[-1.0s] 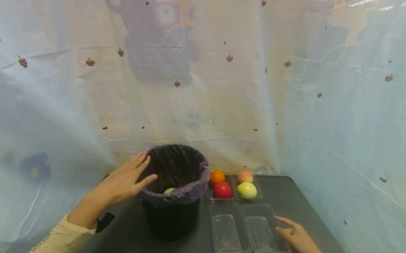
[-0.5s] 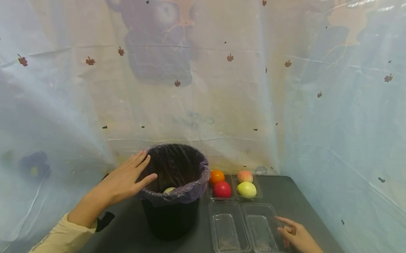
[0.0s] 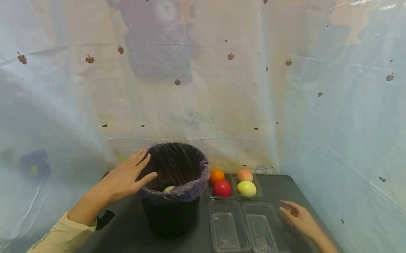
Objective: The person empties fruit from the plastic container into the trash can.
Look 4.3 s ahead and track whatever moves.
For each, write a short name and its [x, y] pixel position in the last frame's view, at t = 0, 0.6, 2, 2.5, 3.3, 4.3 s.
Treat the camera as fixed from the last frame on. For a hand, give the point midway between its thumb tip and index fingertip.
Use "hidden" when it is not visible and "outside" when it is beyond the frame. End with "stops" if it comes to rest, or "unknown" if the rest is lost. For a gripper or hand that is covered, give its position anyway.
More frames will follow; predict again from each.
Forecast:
clear plastic container: [247, 186] [247, 186] [248, 188] [249, 188] [249, 188] [254, 174]
pink peach: [245, 175] [245, 175] [248, 178] [249, 178] [246, 177] [251, 162]
yellow pear: [246, 188] [246, 188] [248, 190] [248, 191] [248, 190] [252, 177]
right hand: [278, 206] [266, 187] [258, 185] [257, 185] [258, 182] [263, 168]

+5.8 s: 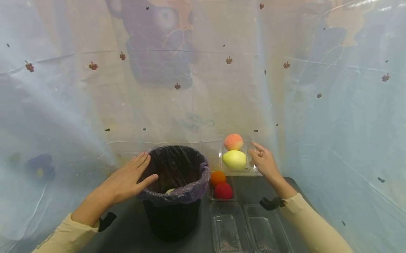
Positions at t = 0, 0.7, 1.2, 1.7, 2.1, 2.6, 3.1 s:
clear plastic container: [238, 155] [228, 142] [222, 135] [218, 134] [214, 134] [212, 131] hidden
pink peach: [233, 142] [225, 130] [219, 125] [212, 125] [209, 126] [207, 124] hidden
yellow pear: [235, 160] [226, 149] [219, 144] [215, 145] [212, 146] [210, 144] hidden
right hand: [248, 145] [240, 132] [234, 126] [228, 124] [224, 125] [221, 124] unknown

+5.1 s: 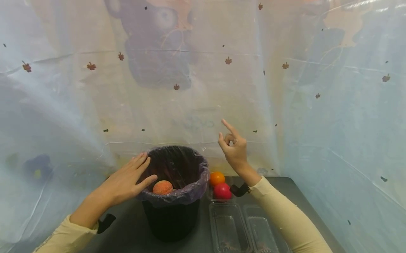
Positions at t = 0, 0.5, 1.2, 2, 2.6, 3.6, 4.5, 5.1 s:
clear plastic container: [210, 131] [219, 134] [235, 143] [255, 160] [265, 176] [268, 189] stops
right hand: [218, 128] [229, 131] [247, 139] [268, 157] [274, 170] [276, 184] [275, 188] [277, 178]

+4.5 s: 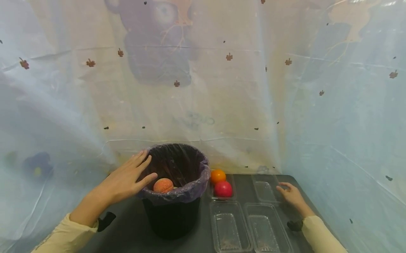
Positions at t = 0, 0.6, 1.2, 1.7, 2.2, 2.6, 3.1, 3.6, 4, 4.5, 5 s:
clear plastic container: [223, 188] [223, 188] [223, 188] [223, 188] [223, 188] [223, 188] [223, 188] [223, 189] [223, 188] [224, 187] [229, 181]
orange: [218, 177] [218, 177] [218, 177] [218, 177] [218, 177] [218, 177] [219, 177] [219, 178] [219, 177] [220, 177] [227, 169]
right hand: [277, 186] [278, 177] [256, 171] [242, 174] [234, 180] [233, 184] [232, 184] [230, 181] [230, 180] [232, 178] [238, 171]

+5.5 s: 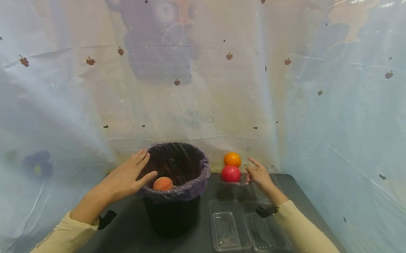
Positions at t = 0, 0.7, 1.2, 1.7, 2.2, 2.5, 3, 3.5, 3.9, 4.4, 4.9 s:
clear plastic container: [234, 172] [234, 162] [232, 153] [229, 146] [223, 138] [221, 136] [217, 133] [213, 131] [210, 131] [208, 131] [206, 130]
orange: [232, 160] [232, 148] [231, 139] [228, 132] [222, 126] [220, 124] [215, 122] [210, 122] [207, 121] [204, 121] [202, 121]
red apple: [231, 174] [230, 164] [229, 155] [225, 148] [218, 145] [216, 143] [211, 142] [208, 142] [206, 142] stops
right hand: [245, 163] [246, 152] [246, 143] [242, 137] [236, 130] [234, 127] [228, 125] [223, 124] [220, 122] [217, 123] [215, 123]

